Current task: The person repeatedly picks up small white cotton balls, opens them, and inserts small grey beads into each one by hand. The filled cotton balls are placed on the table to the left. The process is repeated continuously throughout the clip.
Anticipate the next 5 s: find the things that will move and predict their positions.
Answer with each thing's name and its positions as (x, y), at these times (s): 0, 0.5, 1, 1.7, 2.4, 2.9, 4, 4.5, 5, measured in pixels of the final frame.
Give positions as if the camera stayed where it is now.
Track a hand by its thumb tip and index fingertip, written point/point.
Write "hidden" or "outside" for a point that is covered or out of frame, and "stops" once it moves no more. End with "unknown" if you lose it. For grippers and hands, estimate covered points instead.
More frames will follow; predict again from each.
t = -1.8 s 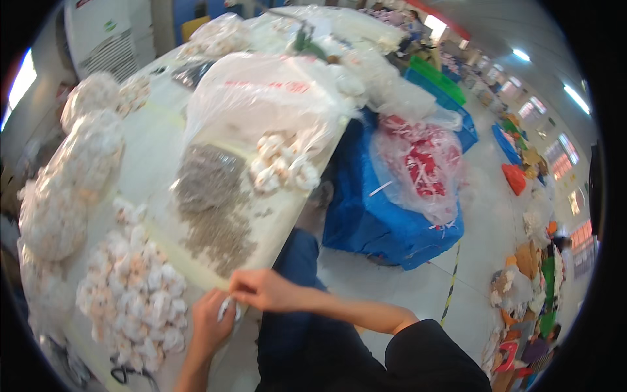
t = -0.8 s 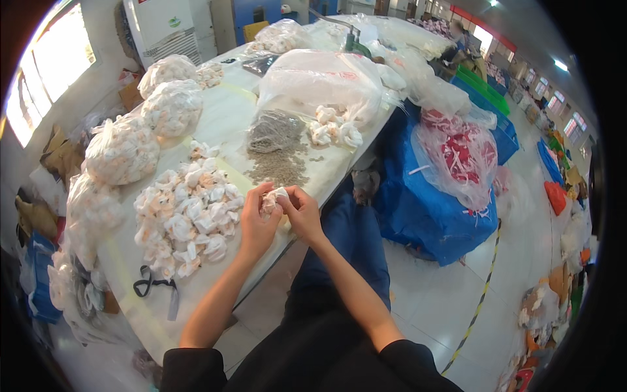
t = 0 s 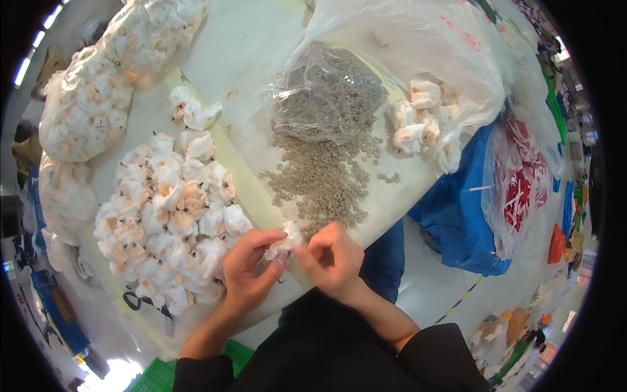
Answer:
white cotton piece: (284, 242) (277, 249) (282, 259) (274, 258) (269, 259) (272, 257) (291, 274) (300, 282) (226, 261)
left hand: (283, 259)/(279, 236) (286, 256)/(278, 227) (294, 257)/(292, 253) (281, 259)/(281, 261) (277, 261)/(276, 265) (279, 260)/(279, 264) (298, 277)/(297, 273) (308, 286)/(307, 278) (230, 270)/(236, 257)
right hand: (293, 247)/(305, 239) (290, 247)/(296, 244) (300, 246)/(305, 243) (296, 199)/(296, 190) (285, 209)/(282, 195) (289, 199)/(290, 191) (311, 274)/(312, 268) (317, 279)/(317, 275) (328, 316)/(328, 302)

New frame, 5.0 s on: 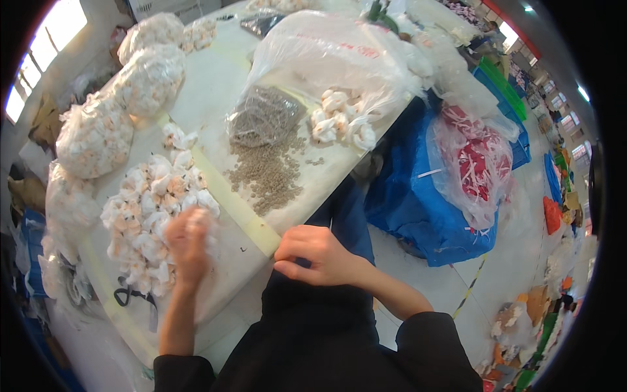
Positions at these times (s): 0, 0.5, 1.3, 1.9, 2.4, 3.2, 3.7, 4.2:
white cotton piece: (324, 130) (324, 130) (318, 128) (234, 210) (240, 205) (262, 208) (252, 216) (246, 213)
left hand: (201, 223)/(206, 221) (151, 210)/(142, 187) (225, 234)/(221, 212) (248, 226)/(229, 200) (246, 219)/(239, 216) (267, 217)/(270, 198) (250, 223)/(249, 207) (251, 223)/(252, 209)
right hand: (279, 261)/(277, 247) (322, 139)/(329, 130) (319, 136)/(323, 134) (255, 208)/(255, 205) (253, 200)/(259, 184) (275, 184)/(276, 190) (263, 190)/(257, 185) (261, 192)/(265, 188)

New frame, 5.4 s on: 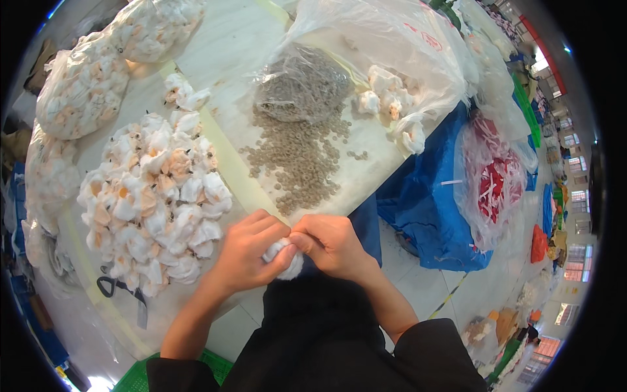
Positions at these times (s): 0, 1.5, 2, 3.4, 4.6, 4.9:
white cotton piece: (285, 257) (283, 258) (267, 242) (264, 238) (276, 254) (277, 253)
small grey bead: hidden hidden hidden (311, 190) (294, 229) (291, 231)
left hand: (286, 248)/(287, 236) (287, 248)/(286, 244) (272, 235)/(269, 233) (273, 230)/(268, 229) (281, 245)/(281, 239) (282, 247)/(285, 237)
right hand: (290, 238)/(296, 237) (292, 239)/(295, 239) (322, 206)/(325, 202) (312, 197)/(316, 191) (299, 229)/(296, 225) (295, 233)/(292, 228)

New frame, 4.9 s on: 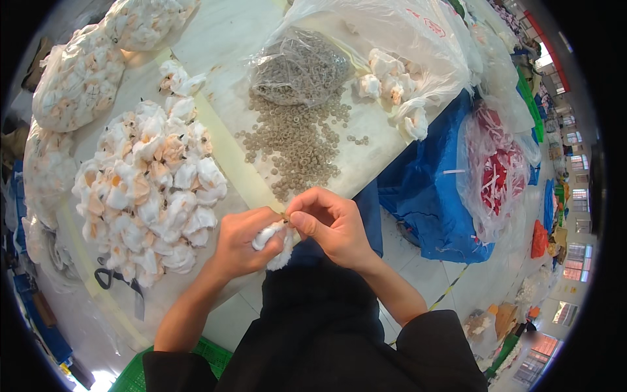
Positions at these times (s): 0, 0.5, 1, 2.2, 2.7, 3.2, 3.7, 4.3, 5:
white cotton piece: (274, 241) (275, 245) (280, 248) (283, 243) (285, 243) (263, 201) (275, 200) (274, 208) (276, 212)
small grey bead: (288, 218) (288, 225) (291, 229) (296, 231) hidden hidden hidden hidden hidden
left hand: (279, 234)/(282, 224) (282, 237)/(283, 229) (285, 243)/(283, 235) (286, 244)/(289, 231) (291, 239)/(293, 229) (262, 211)/(268, 182) (267, 213)/(265, 178) (267, 214)/(262, 180) (275, 218)/(277, 199)
right hand: (291, 220)/(289, 214) (294, 230)/(294, 221) (298, 233)/(300, 227) (302, 234)/(305, 229) (304, 234)/(305, 228) (296, 216)/(298, 189) (288, 209)/(282, 191) (284, 199)/(277, 187) (287, 206)/(288, 195)

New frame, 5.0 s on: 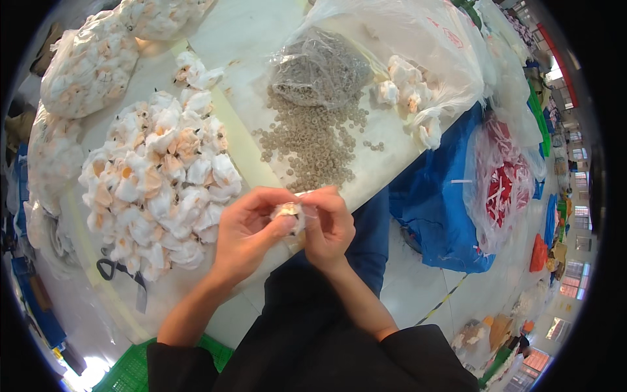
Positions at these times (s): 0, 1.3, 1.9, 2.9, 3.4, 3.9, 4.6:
white cotton piece: (291, 215) (282, 208) (285, 234) (260, 222) (262, 219) (263, 217) (266, 212)
left hand: (290, 221)/(292, 202) (282, 231)/(267, 199) (298, 243)/(290, 232) (270, 219)/(268, 223) (269, 212)/(269, 220) (271, 211)/(272, 220) (273, 208)/(274, 215)
right hand: (302, 210)/(304, 199) (282, 221)/(290, 212) (295, 225)/(302, 223) (314, 209)/(318, 202) (296, 207)/(300, 198) (302, 202)/(305, 197) (295, 158)/(294, 149)

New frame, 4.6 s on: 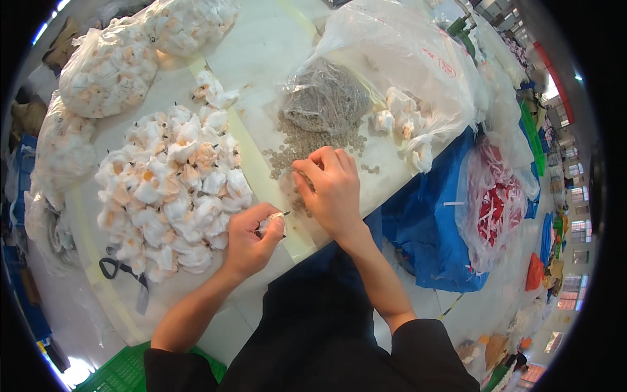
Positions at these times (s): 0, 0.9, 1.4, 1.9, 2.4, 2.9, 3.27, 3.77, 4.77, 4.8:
white cotton piece: (271, 222) (272, 227) (276, 232) (274, 237) hidden hidden hidden hidden hidden hidden
white cotton piece: (384, 121) (384, 121) (384, 121) (384, 121) (379, 120) (339, 194) (324, 230) (310, 220) hidden hidden
small grey bead: (293, 169) (288, 217) (291, 223) (287, 230) hidden hidden hidden hidden hidden hidden
left hand: (279, 219)/(279, 226) (279, 223)/(281, 226) (284, 229)/(283, 231) (282, 236)/(283, 234) (147, 205)/(149, 167) (280, 246)/(290, 221) (316, 247)/(318, 228) (296, 228)/(292, 215) (258, 205)/(255, 186) (261, 209)/(258, 188)
right hand: (300, 175)/(300, 167) (292, 216)/(291, 215) (295, 228)/(299, 223) (293, 235)/(294, 229) (387, 126)/(392, 115) (353, 197)/(363, 199) (338, 211)/(335, 237) (318, 200)/(308, 222) (286, 217)/(293, 214) (283, 220)/(291, 216)

